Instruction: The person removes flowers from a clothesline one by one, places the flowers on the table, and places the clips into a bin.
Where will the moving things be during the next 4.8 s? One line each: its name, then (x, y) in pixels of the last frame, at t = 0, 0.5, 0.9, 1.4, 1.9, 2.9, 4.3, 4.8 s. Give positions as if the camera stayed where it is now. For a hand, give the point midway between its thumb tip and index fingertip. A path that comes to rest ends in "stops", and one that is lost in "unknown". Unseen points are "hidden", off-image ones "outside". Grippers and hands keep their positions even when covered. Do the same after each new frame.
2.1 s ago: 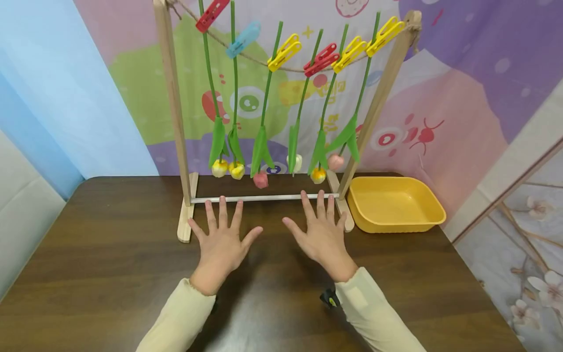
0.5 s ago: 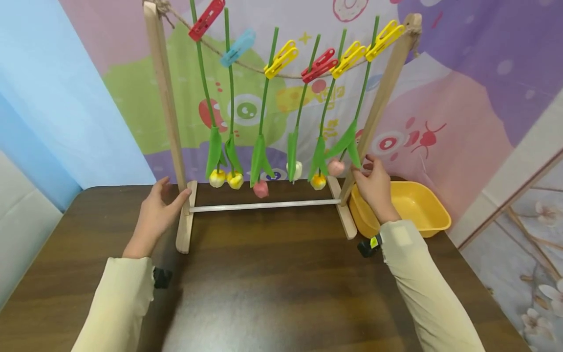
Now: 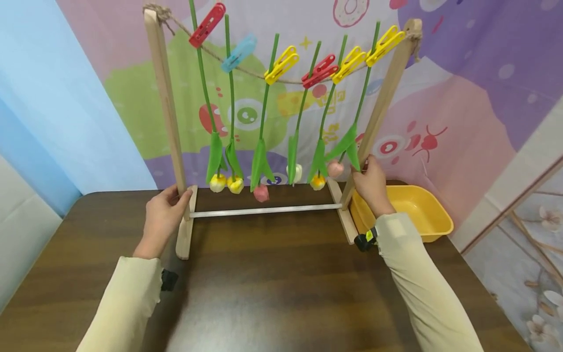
left hand: (192, 187) (189, 191) (190, 194) (190, 193) (191, 193) (187, 202) (200, 189) (199, 177)
right hand: (350, 164) (351, 167) (354, 168) (353, 167) (354, 169) (359, 178) (314, 181) (298, 168)

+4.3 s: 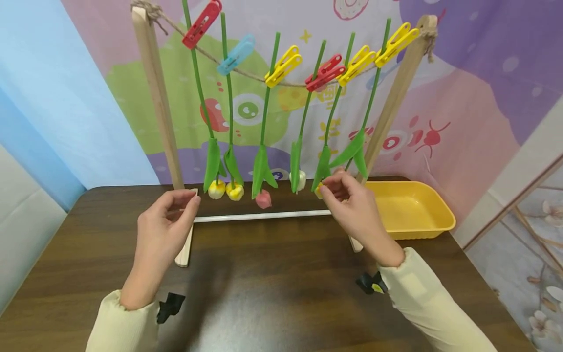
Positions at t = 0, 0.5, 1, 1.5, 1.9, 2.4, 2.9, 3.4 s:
left hand: (198, 195) (196, 184) (198, 165) (199, 142) (199, 119) (201, 97) (207, 87) (205, 91)
right hand: (317, 186) (301, 173) (286, 159) (267, 129) (237, 95) (212, 30) (211, 17) (207, 15)

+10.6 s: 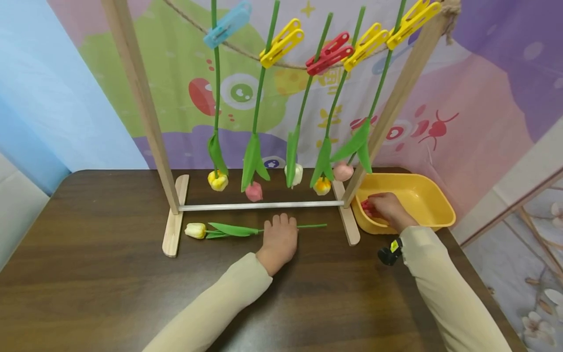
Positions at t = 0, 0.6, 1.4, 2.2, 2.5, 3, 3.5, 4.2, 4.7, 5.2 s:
left hand: (290, 227) (287, 227) (281, 228) (271, 230) (264, 228) (244, 226) (233, 224) (213, 205) (199, 177) (194, 140)
right hand: (361, 199) (359, 202) (363, 205) (363, 199) (360, 195) (341, 198) (315, 200) (296, 188) (282, 164) (267, 123)

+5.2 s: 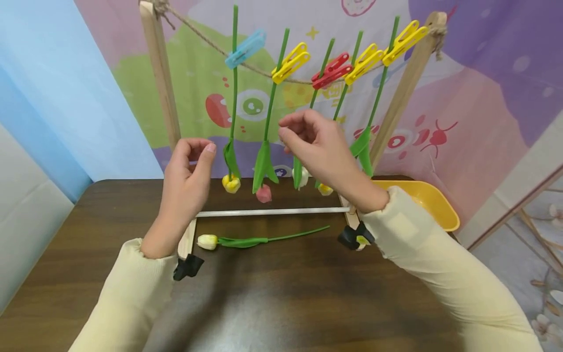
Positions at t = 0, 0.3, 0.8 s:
left hand: (212, 148) (215, 129) (223, 106)
right hand: (278, 131) (270, 95) (263, 45)

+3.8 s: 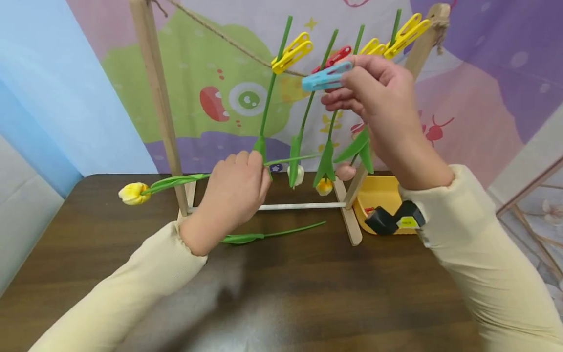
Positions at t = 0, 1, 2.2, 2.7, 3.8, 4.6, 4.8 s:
light blue clothespin: hidden (379, 144) (392, 189) (386, 194) (370, 196) (367, 199) (367, 200)
bright yellow tulip: hidden (222, 204) (238, 235) (245, 238) (252, 243) stops

